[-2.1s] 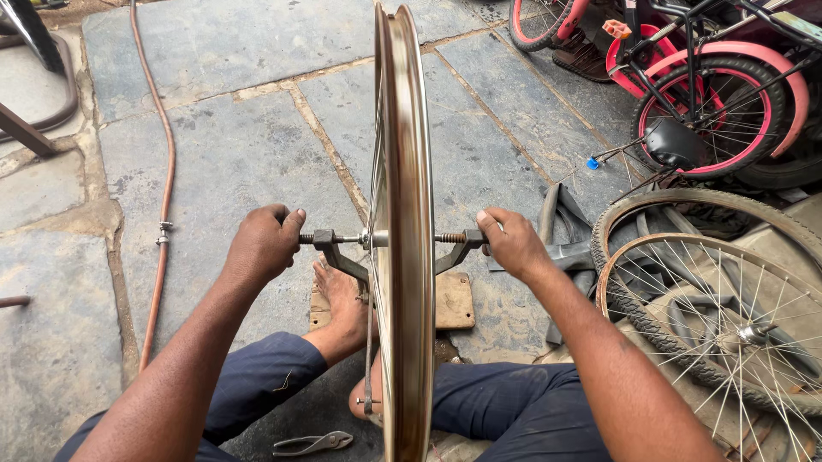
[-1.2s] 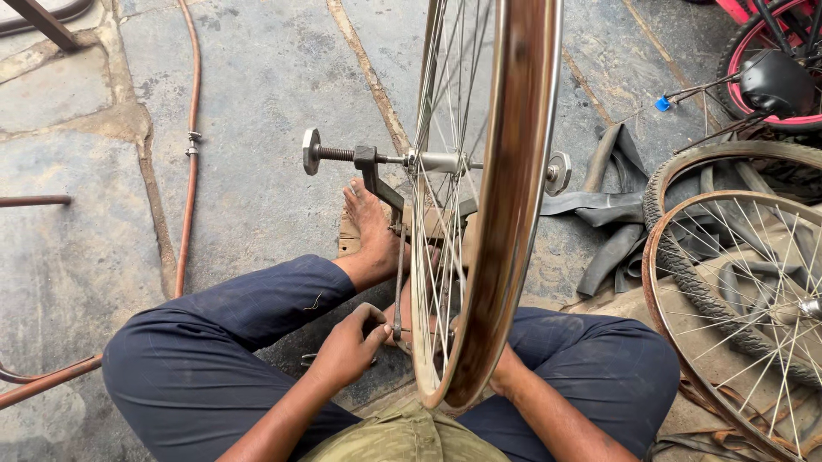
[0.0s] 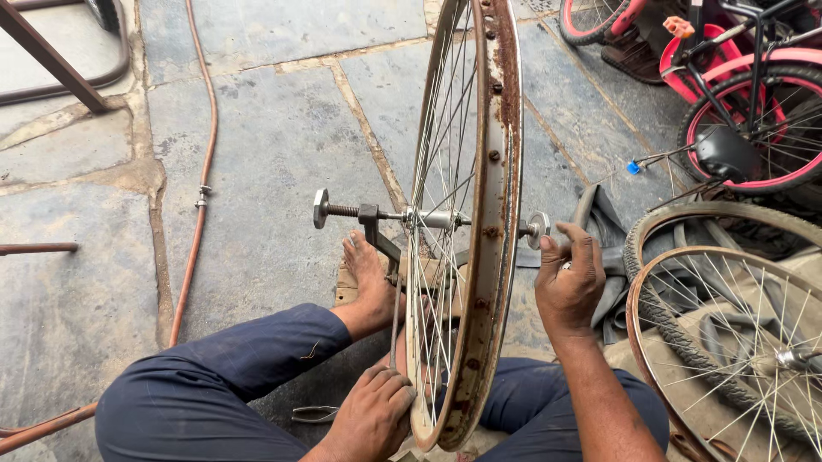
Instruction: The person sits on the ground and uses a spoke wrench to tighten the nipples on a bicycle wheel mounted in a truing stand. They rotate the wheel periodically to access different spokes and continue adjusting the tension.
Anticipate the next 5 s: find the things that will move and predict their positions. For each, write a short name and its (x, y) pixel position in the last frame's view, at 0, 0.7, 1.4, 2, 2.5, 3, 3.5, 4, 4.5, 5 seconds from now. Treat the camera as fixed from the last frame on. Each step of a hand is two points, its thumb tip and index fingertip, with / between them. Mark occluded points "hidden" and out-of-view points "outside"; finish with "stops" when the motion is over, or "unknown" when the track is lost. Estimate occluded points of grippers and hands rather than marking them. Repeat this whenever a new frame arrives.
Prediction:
left hand: (412, 416)/(413, 391) (355, 178)/(346, 199) (341, 163)/(337, 178) (332, 165)/(329, 186) (333, 167)/(333, 181) (375, 220)/(386, 205) (400, 218)/(397, 219) (397, 225)/(394, 231) (403, 228)/(399, 229) (404, 223)/(401, 225)
right hand: (542, 237)/(559, 227) (542, 207)/(529, 225) (533, 201)/(524, 208) (524, 198)/(521, 216) (551, 199)/(526, 205) (530, 161)/(535, 144) (496, 121)/(477, 121) (470, 352)/(451, 327) (480, 229)/(476, 231) (472, 233)/(470, 224)

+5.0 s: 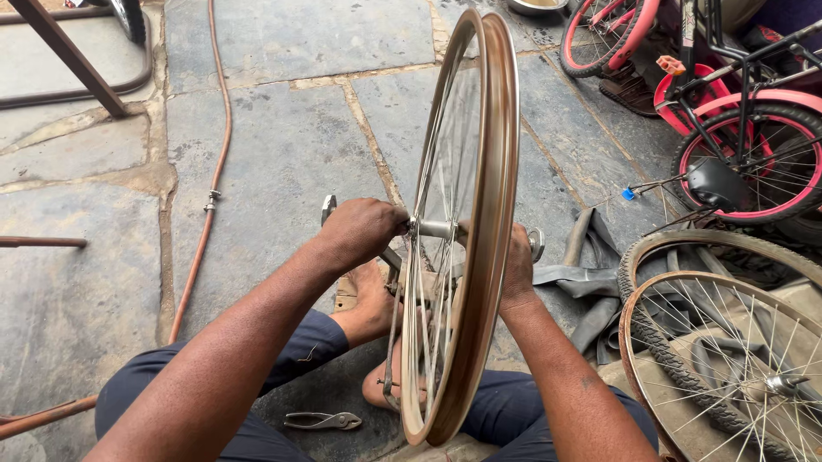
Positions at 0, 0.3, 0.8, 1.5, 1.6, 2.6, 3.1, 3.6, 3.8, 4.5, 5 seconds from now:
rusty spoked bicycle wheel: (450, 231) (451, 216) (452, 212) (451, 213) (453, 211) stops
left hand: (400, 227)/(398, 229) (395, 235)/(398, 223) (384, 360)/(380, 362) (384, 358)/(378, 360) (383, 363)/(379, 354) (407, 423)/(408, 403) (420, 447)/(408, 406) (411, 432)/(412, 404) stops
right hand: (465, 239)/(463, 231) (467, 221)/(467, 210) (463, 213)/(466, 204) (464, 214)/(466, 203) (464, 215)/(468, 204) (467, 217)/(466, 206) (472, 217)/(472, 202) (450, 315)/(457, 306) (428, 340)/(433, 328) (422, 346)/(426, 342) (417, 359)/(429, 350)

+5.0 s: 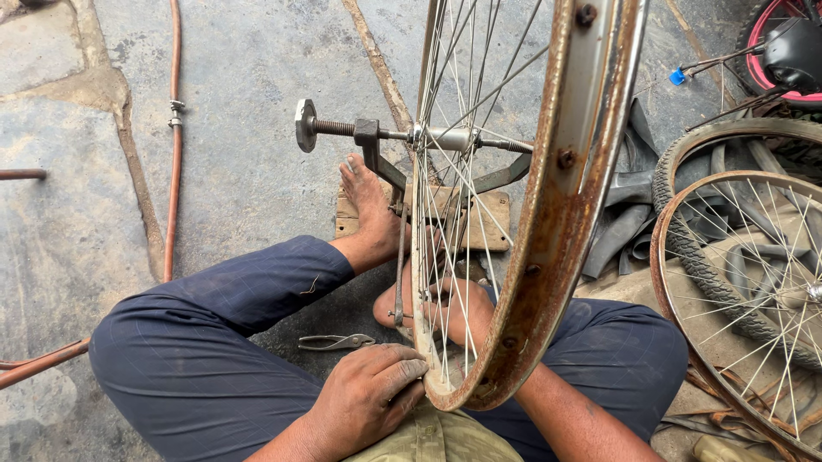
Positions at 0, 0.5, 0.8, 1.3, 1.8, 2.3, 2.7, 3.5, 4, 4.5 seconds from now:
small round metal spoke wrench: (429, 294) (424, 303) (428, 306) (427, 311) (433, 318) (437, 333) (441, 348) (429, 325) (428, 296) (427, 302)
left hand: (422, 392)/(424, 365) (425, 394)/(424, 355) (413, 358)/(417, 328) (425, 310)/(432, 304) (437, 327)/(441, 318) (441, 308)/(432, 278) (428, 358)/(459, 337) (415, 352)/(413, 331) (422, 381)/(424, 355) (422, 381)/(425, 356)
right hand: (425, 308)/(437, 296) (432, 308)/(423, 302) (430, 310)/(423, 305) (453, 373)/(447, 347) (450, 393)/(446, 365) (446, 390)/(445, 357) (466, 417)/(461, 398) (428, 332)/(421, 308) (434, 310)/(440, 288) (427, 312)/(422, 295)

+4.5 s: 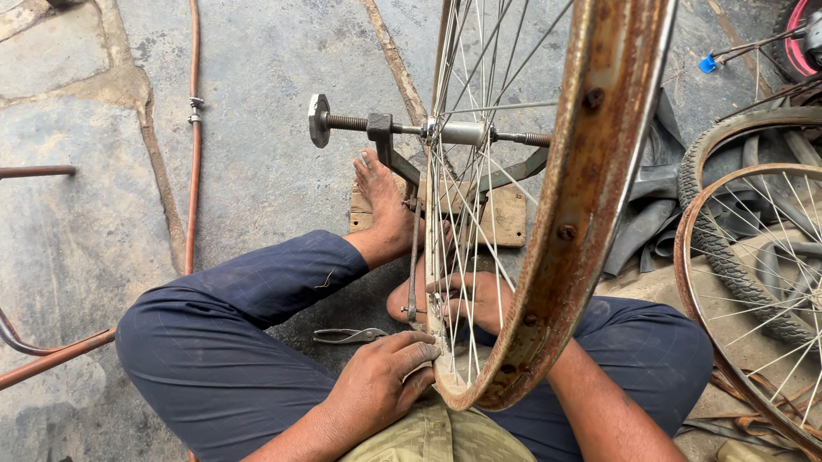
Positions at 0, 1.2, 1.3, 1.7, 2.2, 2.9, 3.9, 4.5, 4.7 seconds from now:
small round metal spoke wrench: (438, 298) (470, 278) (454, 289) (444, 290) (443, 292) (438, 294) (482, 276) (475, 283) (476, 283)
left hand: (432, 377)/(435, 352) (434, 386)/(437, 361) (435, 387)/(437, 360) (435, 387)/(439, 362) (438, 391)/(440, 363) (440, 394)/(440, 364) (440, 417)/(441, 382) (446, 423)/(436, 381) (448, 419)/(436, 379)
right hand: (438, 308)/(433, 291) (471, 274)/(469, 263) (455, 281)/(456, 265) (452, 295)/(450, 278) (436, 307)/(452, 289) (442, 301)/(438, 290) (488, 279)/(486, 269) (484, 286)/(485, 276) (483, 283)/(486, 271)

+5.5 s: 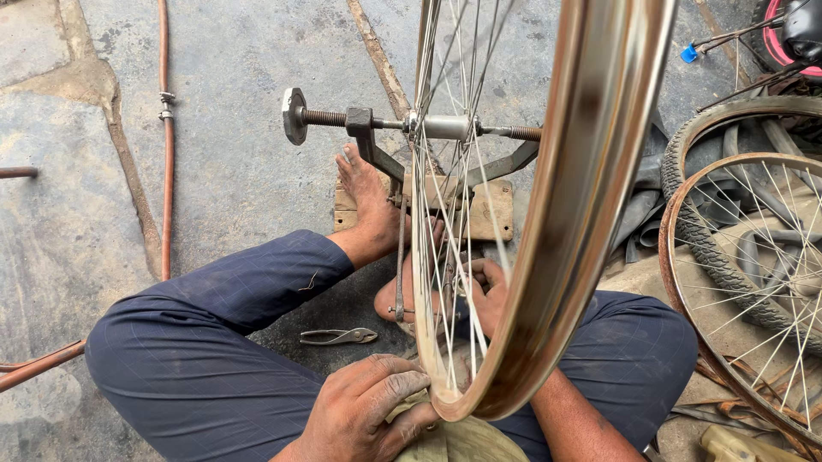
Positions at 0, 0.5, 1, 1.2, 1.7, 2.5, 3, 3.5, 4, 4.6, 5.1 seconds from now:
small round metal spoke wrench: (460, 282) (459, 281) (457, 283) (455, 281) (453, 281) (431, 292) (425, 296) (423, 297) (421, 296) (444, 292) (432, 310)
left hand: (441, 414)/(427, 379) (437, 413)/(425, 377) (429, 405)/(429, 374) (418, 388)/(415, 350) (423, 387)/(422, 362) (422, 386)/(424, 358) (422, 386)/(425, 360) (421, 388)/(425, 360) (421, 387)/(424, 360) stops
right hand: (469, 281)/(473, 276) (466, 285)/(463, 274) (464, 281)/(465, 272) (463, 287)/(465, 274) (460, 281)/(458, 262) (429, 304)/(434, 281) (427, 307)/(426, 287) (420, 314)/(424, 293) (413, 307)/(430, 292) (452, 293)/(452, 275) (437, 323)/(429, 305)

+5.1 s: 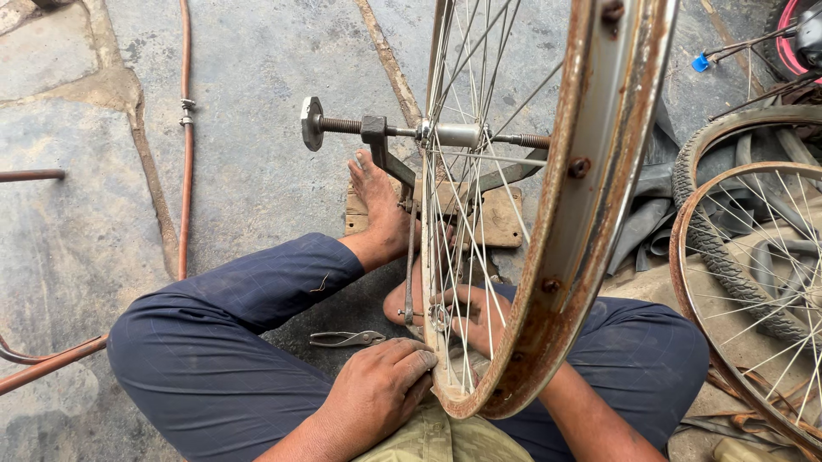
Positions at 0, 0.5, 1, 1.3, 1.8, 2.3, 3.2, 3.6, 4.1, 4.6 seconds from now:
small round metal spoke wrench: (439, 312) (436, 312) (432, 310) (449, 286) (441, 286) (445, 283) (437, 292) (434, 299) (430, 307) (444, 276)
left hand: (430, 383)/(430, 360) (432, 383)/(430, 361) (430, 386)/(430, 363) (432, 394)/(433, 367) (435, 400)/(434, 372) (437, 398)/(434, 371) (436, 398)/(436, 371) (430, 392)/(429, 359) stops
right hand: (444, 325)/(436, 307) (439, 319)/(442, 300) (443, 305)/(441, 289) (458, 290)/(452, 278) (443, 288)/(449, 282) (454, 282)/(453, 273) (434, 297)/(446, 283) (433, 309)/(443, 292) (434, 313)/(429, 302) (439, 286)/(446, 271)

